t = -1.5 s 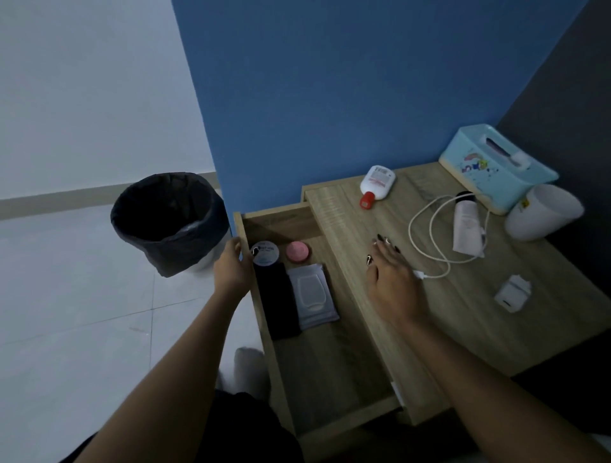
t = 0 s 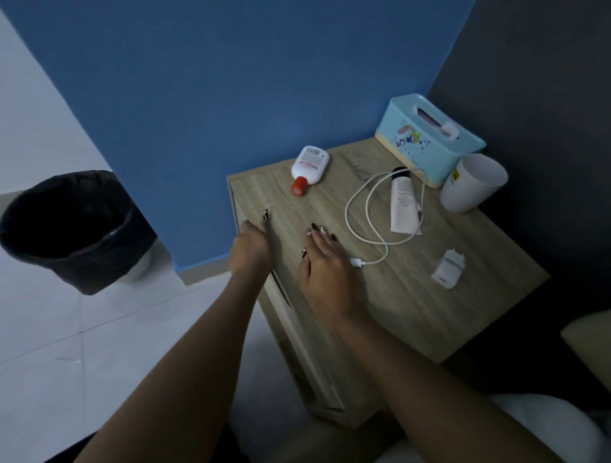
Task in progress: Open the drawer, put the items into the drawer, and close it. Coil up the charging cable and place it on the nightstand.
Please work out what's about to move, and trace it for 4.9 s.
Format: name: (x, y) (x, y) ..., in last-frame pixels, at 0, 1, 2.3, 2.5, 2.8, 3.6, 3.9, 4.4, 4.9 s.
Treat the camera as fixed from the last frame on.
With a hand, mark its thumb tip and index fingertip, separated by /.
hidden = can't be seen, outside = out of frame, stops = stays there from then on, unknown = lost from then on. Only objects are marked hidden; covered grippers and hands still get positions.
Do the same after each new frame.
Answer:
wooden drawer: (286, 320) (278, 309) hidden hidden hidden hidden hidden hidden hidden
white charging cable: (369, 215) (369, 215) outside outside outside outside outside outside outside
left hand: (261, 216)/(253, 232) (270, 231)/(242, 208) unknown
right hand: (309, 256)/(309, 236) (356, 252)/(350, 220) outside outside outside unknown

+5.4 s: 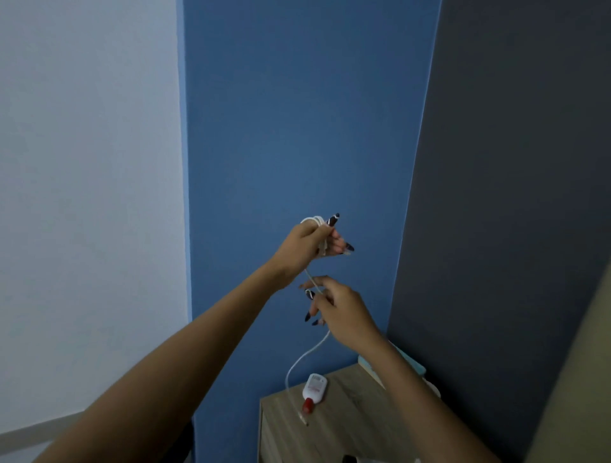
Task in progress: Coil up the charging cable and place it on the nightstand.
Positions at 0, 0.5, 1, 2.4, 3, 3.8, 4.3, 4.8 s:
white charging cable: (318, 243) (325, 285) (338, 257) (320, 254) (323, 270) (321, 272) (320, 270) (311, 268)
left hand: (328, 224)/(338, 241) (316, 273)/(307, 303) (345, 229)/(347, 239) (310, 224)/(293, 250) (320, 243)/(317, 270) (310, 251)/(313, 264) (313, 250)/(314, 265) (289, 249)/(299, 265)
right hand: (317, 290)/(302, 286) (351, 278)/(345, 285) (330, 272)/(324, 284) (327, 261)/(315, 279) (337, 267)/(337, 283) (345, 287)/(344, 276) (328, 289)/(322, 279) (332, 287)/(336, 277)

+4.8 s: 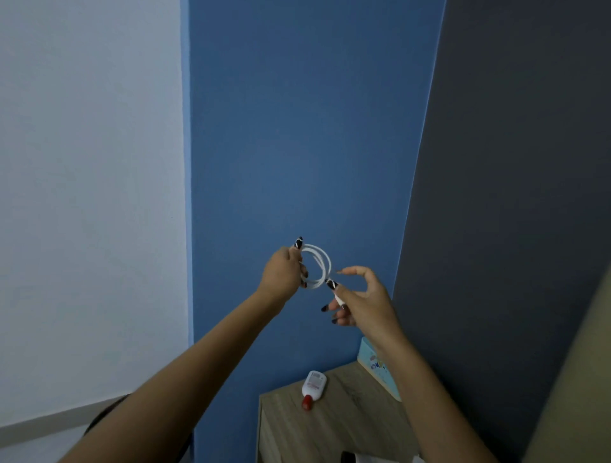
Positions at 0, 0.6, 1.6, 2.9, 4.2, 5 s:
white charging cable: (315, 265) (317, 258) (346, 274) (330, 278) (332, 281) (367, 319)
left hand: (293, 247)/(303, 262) (300, 239)/(301, 258) (329, 253)/(335, 271) (314, 249)/(317, 272) (319, 256)/(325, 275) (339, 311)/(344, 311)
right hand: (336, 285)/(339, 275) (332, 274)/(320, 266) (340, 278)/(334, 291) (340, 277)/(341, 280) (341, 291)/(334, 287) (383, 326)/(384, 322)

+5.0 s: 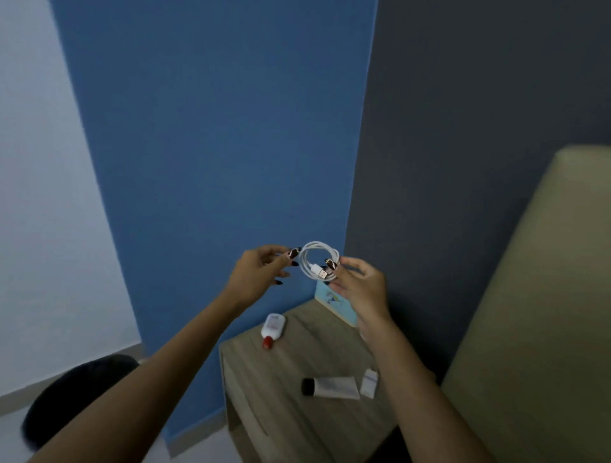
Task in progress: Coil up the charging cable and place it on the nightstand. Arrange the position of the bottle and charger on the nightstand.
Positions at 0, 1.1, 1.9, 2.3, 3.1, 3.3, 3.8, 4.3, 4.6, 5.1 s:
white charging cable: (319, 261) (408, 375) stops
white charger plug: (369, 384) (369, 384) (369, 384) (375, 386) (381, 361) (383, 357) (384, 364) stops
pale pink tube with black cap: (331, 388) (331, 388) (331, 388) (331, 388) (331, 388) (331, 388) (331, 388) (331, 388) (331, 388) (315, 385)
left hand: (288, 254)/(293, 255) (343, 390)/(338, 385) (339, 369)/(334, 374) (375, 401)/(368, 386) (385, 370)/(376, 344) (386, 364)/(377, 340) (390, 373)/(379, 348) (344, 390)/(343, 395) (297, 400)/(299, 401) (284, 345)/(282, 338)
right hand: (334, 266)/(335, 261) (413, 386)/(411, 384) (392, 406)/(399, 392) (399, 424)/(406, 416) (398, 421)/(409, 417) (397, 421)/(410, 411) (401, 420)/(411, 416) (389, 405)/(395, 416) (367, 447)/(376, 446) (311, 350)/(342, 355)

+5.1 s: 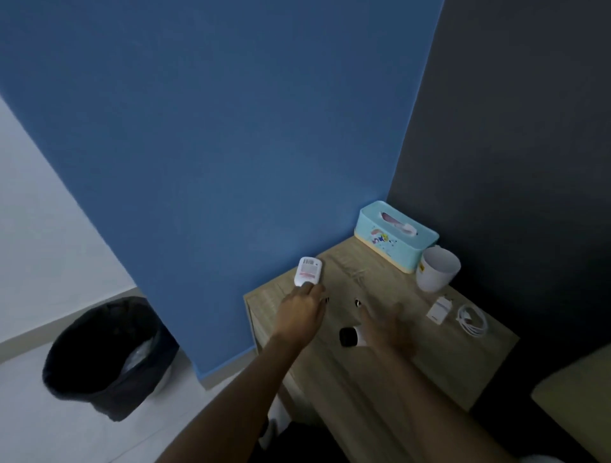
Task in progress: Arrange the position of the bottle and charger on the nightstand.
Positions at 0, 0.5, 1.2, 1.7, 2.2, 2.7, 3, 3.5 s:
white bottle with red cap: (307, 274) (313, 262) (324, 283) (325, 281) (321, 274) (344, 254) (353, 234) (354, 235)
pale pink tube with black cap: (361, 335) (354, 316) (385, 304) (397, 310) (397, 310) (378, 260) (384, 241) (384, 241)
left hand: (326, 298)/(322, 288) (322, 276)/(314, 257) (320, 289)/(320, 283) (353, 252)/(332, 245) (335, 292)/(310, 262) (353, 270)/(337, 251) (359, 251)/(345, 234) (361, 252)/(347, 235)
right hand: (360, 302)/(397, 304) (342, 303)/(373, 287) (385, 307)/(384, 300) (389, 329)/(393, 311) (372, 333)/(395, 321) (363, 276)/(374, 274) (370, 255)/(385, 254) (370, 257)/(385, 257)

